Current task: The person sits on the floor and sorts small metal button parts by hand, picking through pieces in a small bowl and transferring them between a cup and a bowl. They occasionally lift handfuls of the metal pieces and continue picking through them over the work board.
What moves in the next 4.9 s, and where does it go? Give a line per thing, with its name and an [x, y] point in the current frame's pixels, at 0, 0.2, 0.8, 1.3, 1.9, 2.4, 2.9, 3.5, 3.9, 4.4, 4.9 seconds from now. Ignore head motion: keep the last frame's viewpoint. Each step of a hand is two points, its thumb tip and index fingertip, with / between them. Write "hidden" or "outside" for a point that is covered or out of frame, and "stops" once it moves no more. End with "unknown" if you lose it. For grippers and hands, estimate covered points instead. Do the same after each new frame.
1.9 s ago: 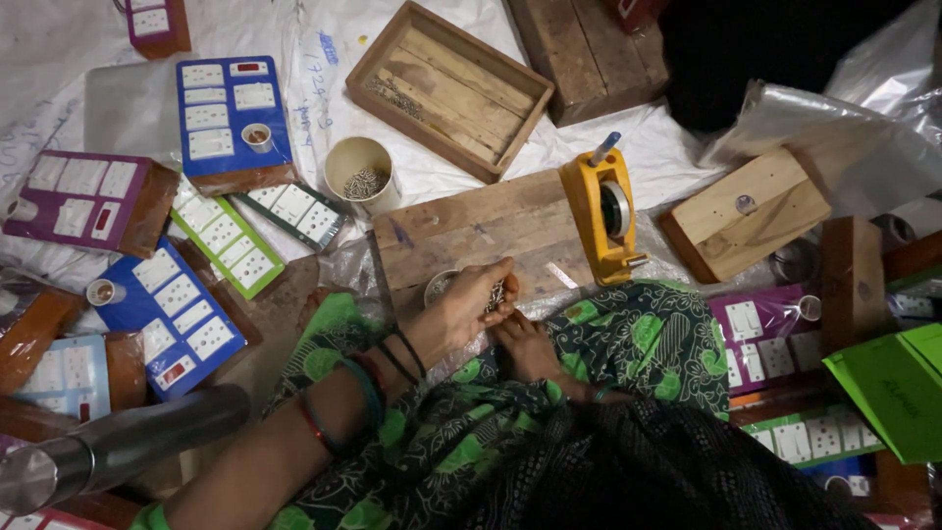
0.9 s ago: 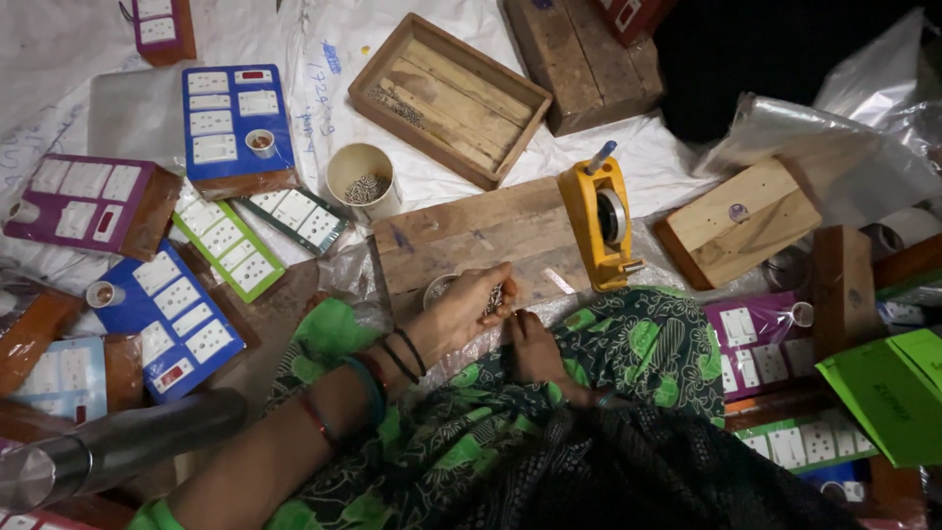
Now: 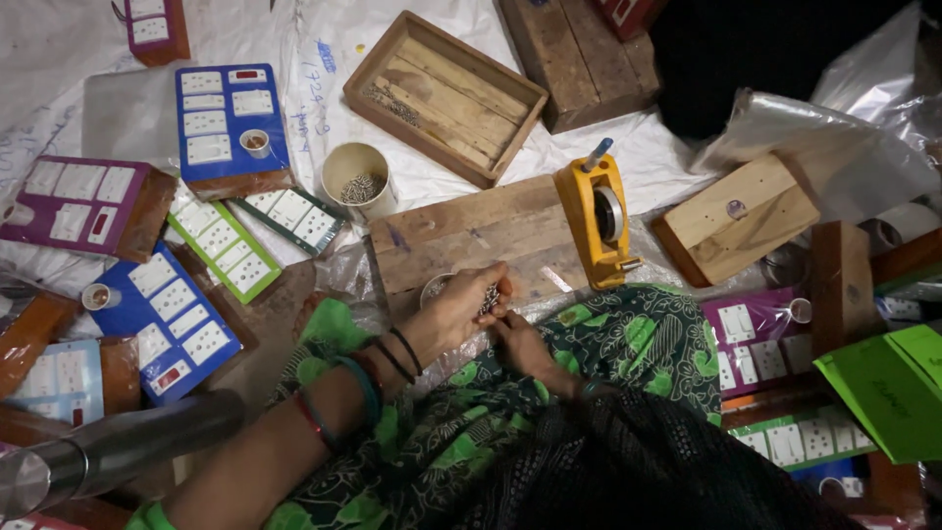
handful of small metal pieces: [489, 299] [487, 299] [486, 298] [486, 297] [484, 299] [478, 307] [471, 315] [472, 313] [467, 313] [430, 307] [431, 307]
left hand: [501, 267]/[506, 293] [500, 268]/[504, 294] [498, 266]/[503, 292] [500, 267]/[503, 294] [497, 266]/[499, 293] [490, 273]/[492, 303] [484, 280]/[485, 308] [485, 277]/[487, 305] [479, 279]/[482, 305] [449, 274]/[460, 283] [446, 274]/[447, 277]
right hand: [498, 336]/[485, 313] [498, 333]/[488, 312] [505, 332]/[495, 311] [507, 333]/[501, 310] [512, 351]/[508, 343] outside outside outside outside [531, 280]/[523, 274] [460, 246]/[463, 241]

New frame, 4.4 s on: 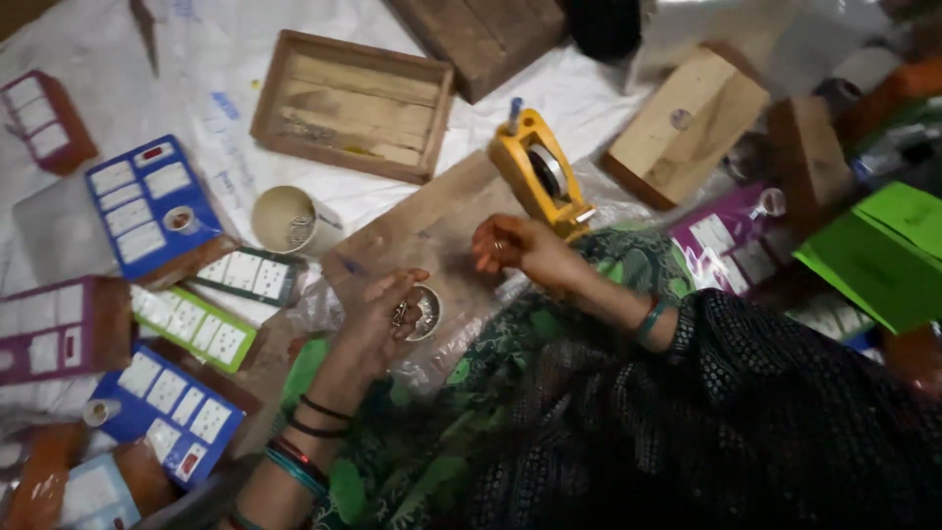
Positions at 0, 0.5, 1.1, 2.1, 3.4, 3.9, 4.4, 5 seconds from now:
handful of small metal pieces: [402, 314] [396, 317] [399, 279] hidden hidden [418, 291] [412, 296] [389, 289]
left hand: [409, 276]/[425, 280] [399, 281]/[404, 282] [391, 253]/[408, 268] [410, 261]/[419, 278] [480, 259]/[501, 272] [403, 261]/[420, 272] [405, 271]/[416, 278] [395, 273]/[402, 285]
right hand: [493, 254]/[483, 250] [417, 242]/[419, 235] [452, 279]/[436, 266] [473, 202]/[460, 207] [345, 155]/[343, 154] [414, 261]/[420, 259] [408, 262]/[415, 255] [419, 263]/[401, 255]

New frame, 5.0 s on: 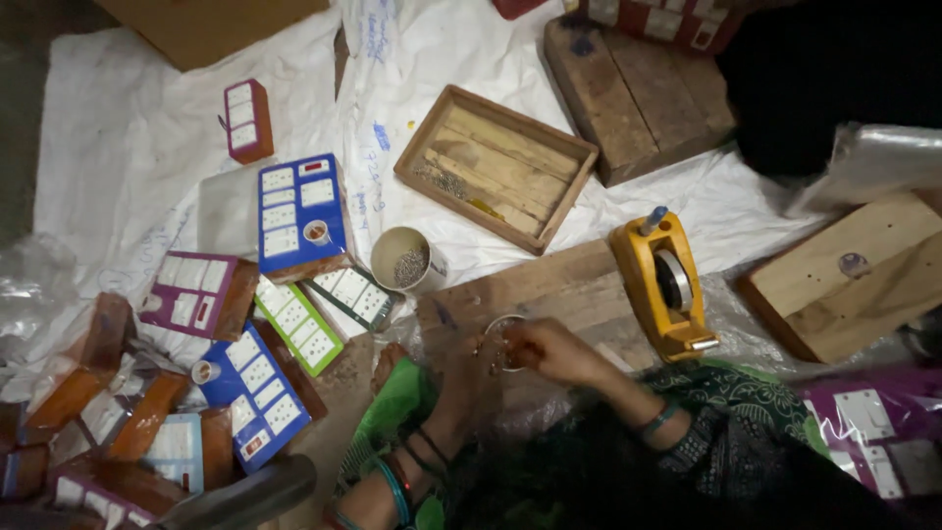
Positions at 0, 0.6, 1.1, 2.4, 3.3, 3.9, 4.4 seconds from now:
handful of small metal pieces: [483, 353] [461, 361] [445, 366] [458, 386] [466, 401] [487, 381] [492, 383]
left hand: [494, 341]/[496, 353] [470, 354]/[476, 363] [463, 357]/[467, 363] [460, 356]/[467, 362] [460, 356]/[469, 364] [487, 348]/[501, 355] [500, 354]/[503, 364]
right hand: [520, 341]/[506, 328] [498, 350]/[492, 341] [490, 352]/[488, 343] [491, 351]/[487, 341] [483, 390]/[484, 381] [506, 353]/[499, 344] [512, 340]/[502, 335]

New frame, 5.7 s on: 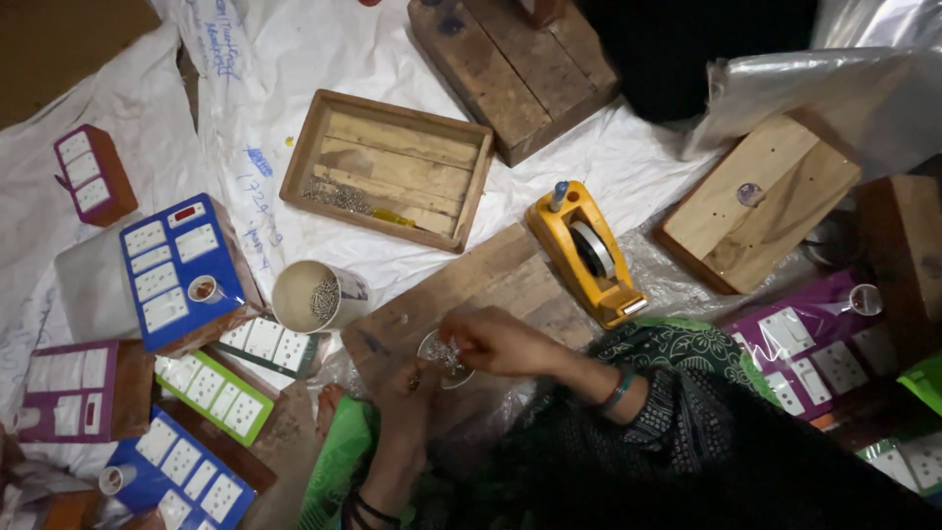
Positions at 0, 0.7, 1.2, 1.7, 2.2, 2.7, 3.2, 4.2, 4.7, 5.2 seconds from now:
handful of small metal pieces: [415, 381] [424, 379] [527, 418] [535, 430] [543, 442] [535, 428] [527, 416] [493, 393] [473, 378] [471, 363]
left hand: [437, 369]/[443, 377] [443, 363]/[441, 370] [535, 373]/[542, 400] [575, 394]/[581, 433] [561, 406]/[565, 442] [549, 409]/[550, 439] [544, 385]/[547, 409] [413, 330]/[433, 324] [443, 327]/[479, 341] [462, 321]/[488, 332]
right hand: [462, 363]/[443, 345] [463, 358]/[447, 350] [487, 283]/[482, 277] [477, 286]/[472, 286] outside outside outside [445, 362]/[434, 331] [473, 362]/[473, 352] [476, 322]/[480, 323]

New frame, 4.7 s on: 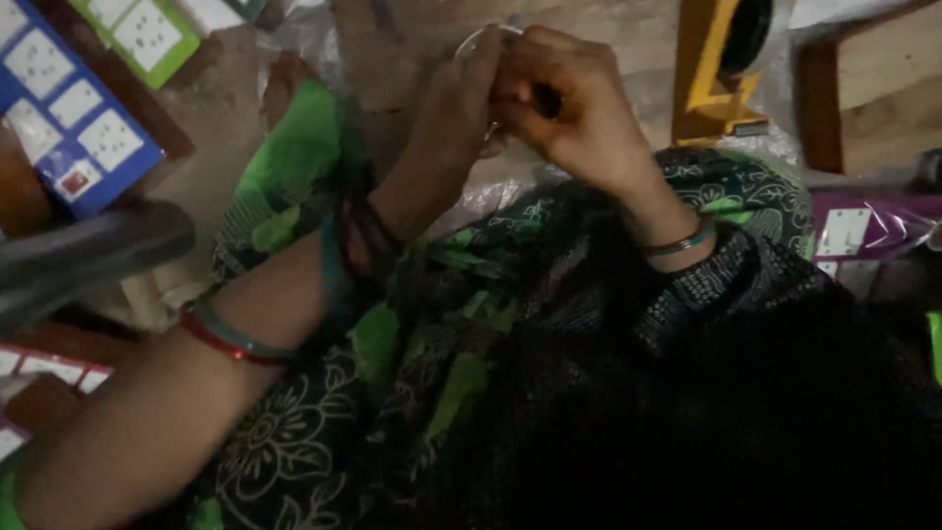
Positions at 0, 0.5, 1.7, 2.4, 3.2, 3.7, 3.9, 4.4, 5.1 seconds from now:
handful of small metal pieces: [490, 132] [498, 112] [421, 62] [431, 76] [443, 94] [430, 123] [444, 115] [444, 112] [426, 77]
left hand: [485, 41]/[517, 89] [515, 46]/[537, 81] [450, 58]/[442, 77] [460, 68]/[449, 87] [454, 59]/[465, 54] [434, 59]/[454, 79] [444, 57]/[464, 84] [459, 76]/[458, 103] [456, 70]/[455, 91]
right hand: [502, 111]/[512, 97] [535, 56]/[541, 59] [495, 73]/[487, 47] [494, 82]/[486, 55] [502, 51]/[499, 32] [456, 110]/[455, 93] [472, 85]/[475, 69] [483, 78]/[481, 62] [496, 75]/[484, 42]

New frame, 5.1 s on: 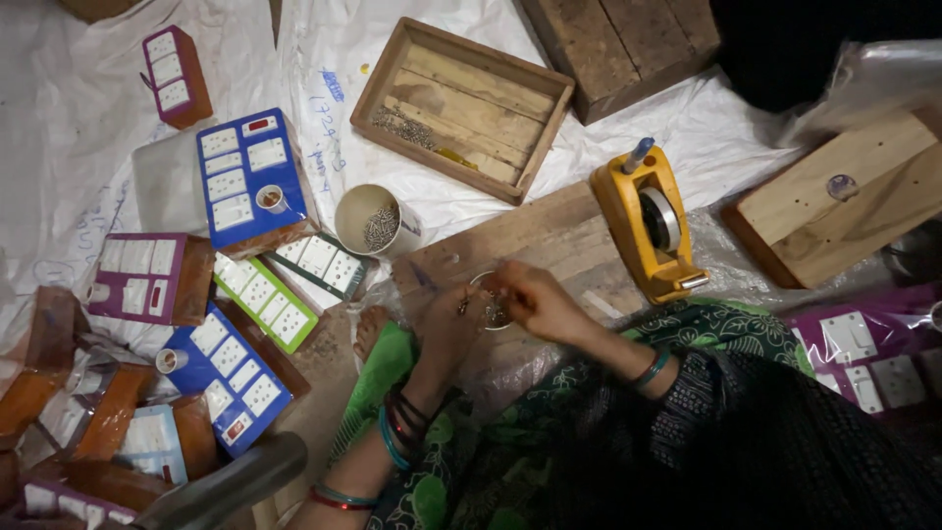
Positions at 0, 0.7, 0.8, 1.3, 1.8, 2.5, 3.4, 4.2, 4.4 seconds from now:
handful of small metal pieces: [464, 305] [462, 304] [463, 305] [476, 317] [486, 328] [484, 324] [459, 303] stops
left hand: [483, 295]/[486, 308] [480, 295]/[479, 306] [481, 295]/[480, 306] [477, 289]/[490, 299] [477, 289]/[500, 300] [494, 295]/[506, 294] [481, 291]/[486, 299] [481, 292]/[481, 298] [478, 292]/[477, 294]
right hand: [509, 293]/[494, 277] [509, 284]/[499, 272] [506, 290]/[492, 279] [507, 279]/[499, 273] [490, 323]/[492, 318] [506, 289]/[499, 284] [499, 300]/[486, 283] [506, 285]/[492, 270] [500, 288]/[489, 273]

